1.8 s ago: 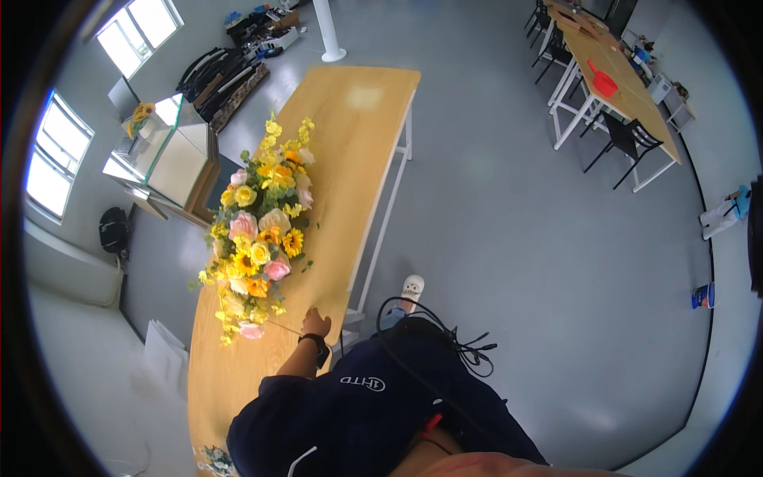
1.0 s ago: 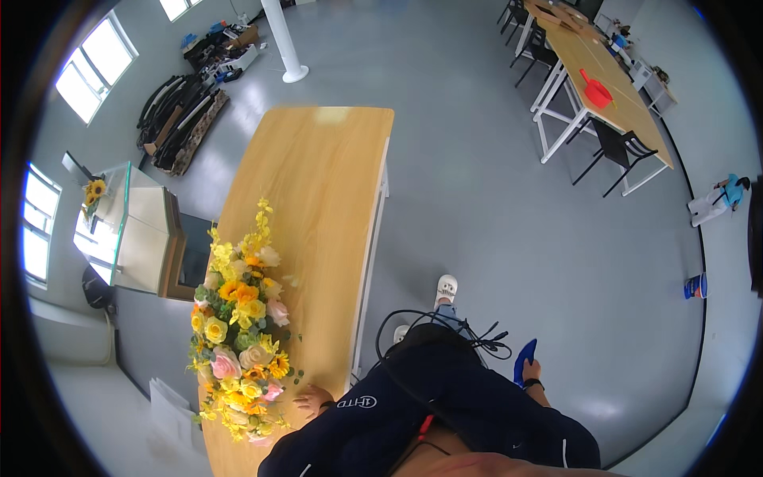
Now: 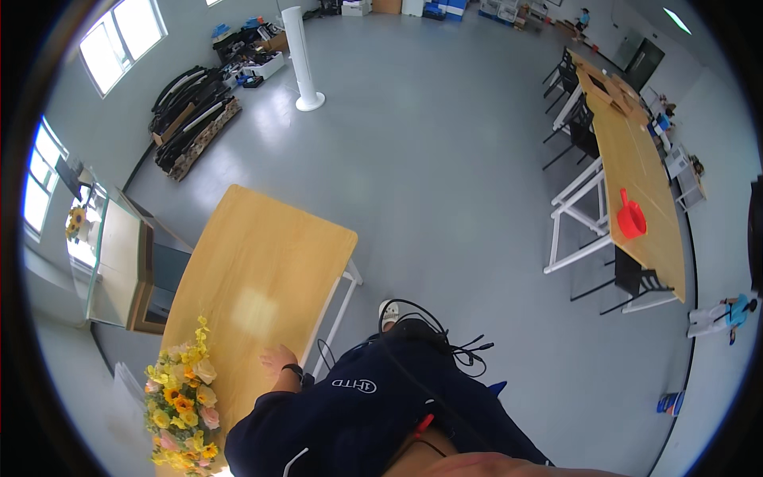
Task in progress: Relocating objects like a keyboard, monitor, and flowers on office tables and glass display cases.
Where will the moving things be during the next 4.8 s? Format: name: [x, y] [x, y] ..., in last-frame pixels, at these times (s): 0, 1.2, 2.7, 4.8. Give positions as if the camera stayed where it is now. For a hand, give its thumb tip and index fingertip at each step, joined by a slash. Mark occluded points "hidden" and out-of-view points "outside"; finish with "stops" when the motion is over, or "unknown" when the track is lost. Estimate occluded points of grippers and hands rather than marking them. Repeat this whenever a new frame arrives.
folded blue cloth: [497, 389] [498, 197] [310, 110] [124, 279]
left hand: [279, 346]/[265, 352] [330, 246]/[317, 259] [266, 206]/[267, 222] [201, 282]/[208, 294]
right hand: [491, 386]/[493, 392] [494, 179]/[498, 183] [307, 104]/[312, 103] [112, 264]/[112, 272]

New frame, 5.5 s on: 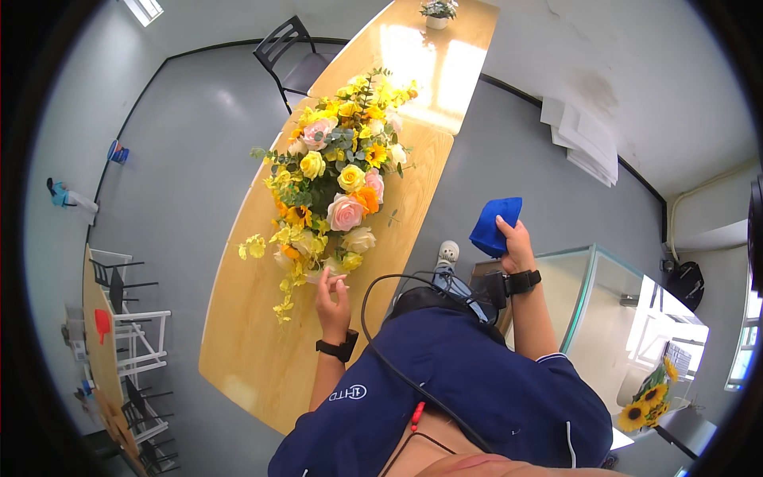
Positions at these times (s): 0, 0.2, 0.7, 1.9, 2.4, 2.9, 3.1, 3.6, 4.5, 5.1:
folded blue cloth: [495, 225] [497, 184] [512, 191] [426, 76] stops
left hand: [342, 282]/[330, 267] [328, 257]/[313, 246] [421, 133]/[403, 119] [435, 65]/[428, 63] [515, 50]/[513, 50] [609, 90]/[605, 92] [619, 92]/[614, 93] [661, 132]/[656, 126] [712, 242]/[710, 240] [713, 359]/[712, 363]
right hand: [498, 219]/[497, 215] [505, 171]/[500, 168] [515, 177]/[515, 180] [502, 66]/[500, 66] [599, 182]/[598, 189] [542, 235]/[535, 238] [555, 225]/[548, 225] [586, 222]/[582, 226] [667, 302]/[670, 308] [663, 320]/[662, 323]

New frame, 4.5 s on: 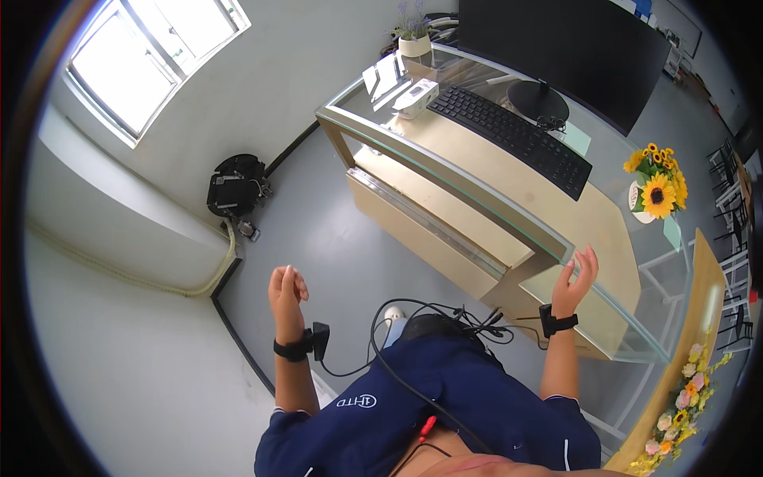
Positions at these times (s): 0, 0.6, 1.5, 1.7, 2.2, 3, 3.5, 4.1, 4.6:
lavender plant in a cream pot: [414, 32] [414, 32] [407, 39] [384, 43] [269, 168] [414, 138] [412, 123] stops
left hand: [290, 267]/[297, 276] [372, 55]/[374, 53] [414, 62]/[412, 56] [389, 66]/[387, 61] [277, 204]/[272, 198] [408, 168]/[410, 162] [411, 148]/[409, 142] [412, 202]/[413, 200] [496, 223]/[502, 221]
right hand: [574, 262]/[579, 252] [576, 237]/[580, 234] [578, 253]/[582, 247] [578, 244]/[582, 240] [572, 237]/[576, 233] [554, 233]/[556, 226] [553, 238]/[555, 230] [543, 224]/[545, 214] [556, 325]/[563, 319]

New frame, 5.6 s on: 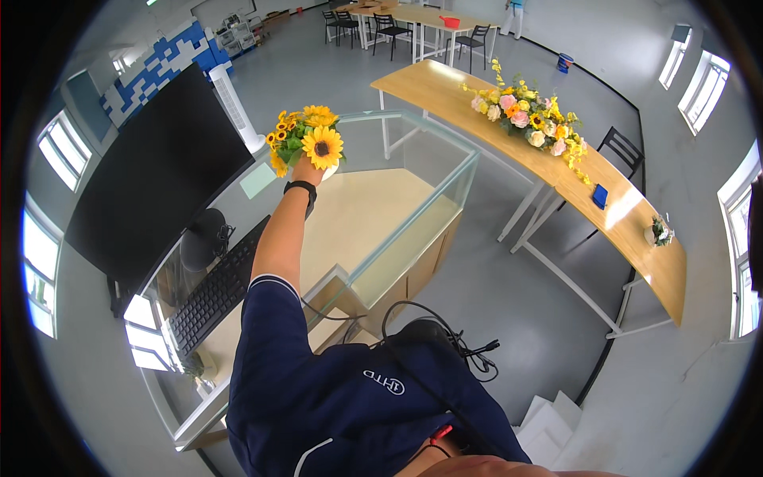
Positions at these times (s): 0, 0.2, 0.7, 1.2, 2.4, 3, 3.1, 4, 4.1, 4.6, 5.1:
sunflowers in a white pot: [309, 143] [301, 154] [203, 330] [286, 466] [350, 239] [355, 239] [356, 234] [346, 237] stops
left hand: [328, 163]/[319, 150] [324, 175]/[315, 164] [235, 374]/[229, 362] [324, 474]/[310, 469] [368, 261]/[368, 254] [370, 263]/[372, 255] [371, 260]/[375, 251] [337, 370]/[338, 368] [332, 377]/[333, 376] [185, 349]/[177, 351] [187, 339]/[184, 342]
right hand: [502, 391]/[500, 391] [507, 381]/[505, 380] [500, 343]/[500, 342] [451, 296]/[450, 297] [523, 393]/[523, 394] [525, 393]/[524, 394] [525, 393]/[525, 394] [493, 343]/[493, 344] [489, 324]/[488, 326] [407, 229]/[400, 216] [285, 235]/[292, 218]

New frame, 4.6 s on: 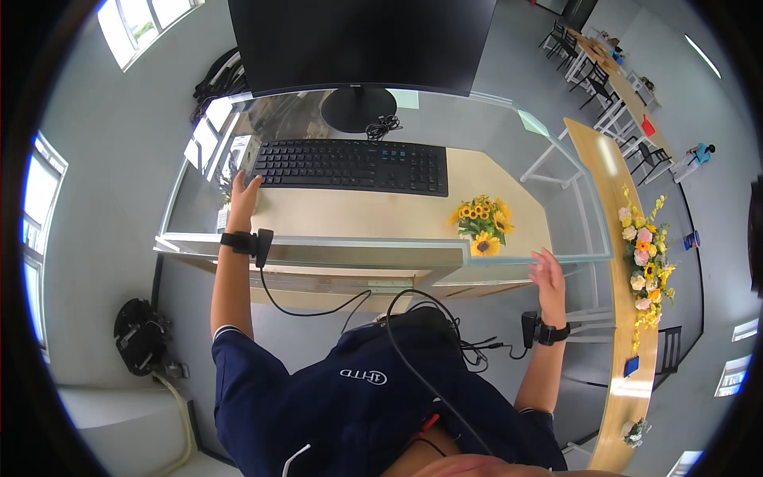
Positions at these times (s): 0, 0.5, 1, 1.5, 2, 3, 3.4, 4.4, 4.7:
black keyboard: [349, 166] [351, 166] [357, 180] [347, 251] [286, 317] [329, 291] [340, 232] [429, 200] [424, 201]
left hand: [259, 176]/[246, 171] [264, 168]/[255, 167] [257, 177]/[259, 180] [230, 235]/[231, 225] [244, 348]/[249, 318] [303, 294]/[314, 289] [318, 245]/[320, 243] [410, 201]/[413, 202] [406, 206]/[408, 206]
right hand: [541, 268]/[542, 252] [444, 175]/[455, 167] [461, 176]/[449, 185] [471, 261]/[449, 252] [418, 309]/[393, 292] [387, 311]/[375, 314] [445, 307]/[435, 307] [490, 378]/[484, 376] [490, 373]/[483, 373]

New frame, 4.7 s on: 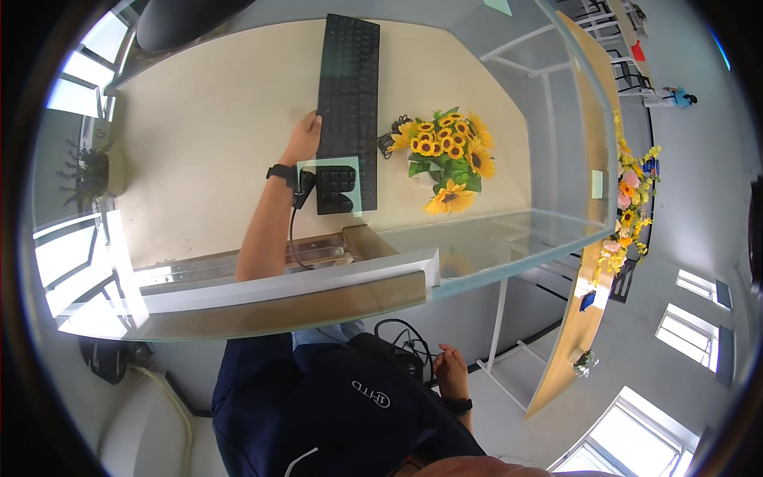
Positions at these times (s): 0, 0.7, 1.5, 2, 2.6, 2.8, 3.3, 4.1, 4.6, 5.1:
black curved monitor: [191, 19] [191, 19] [191, 19] [191, 19] [191, 19] [191, 19] hidden hidden [154, 449] [170, 430]
left hand: [320, 116]/[325, 114] [334, 123]/[335, 116] [310, 197]/[306, 181] [170, 369]/[176, 355] unknown
right hand: [449, 350]/[441, 346] [438, 341]/[430, 338] [444, 328]/[436, 324] [495, 300]/[487, 293] unknown

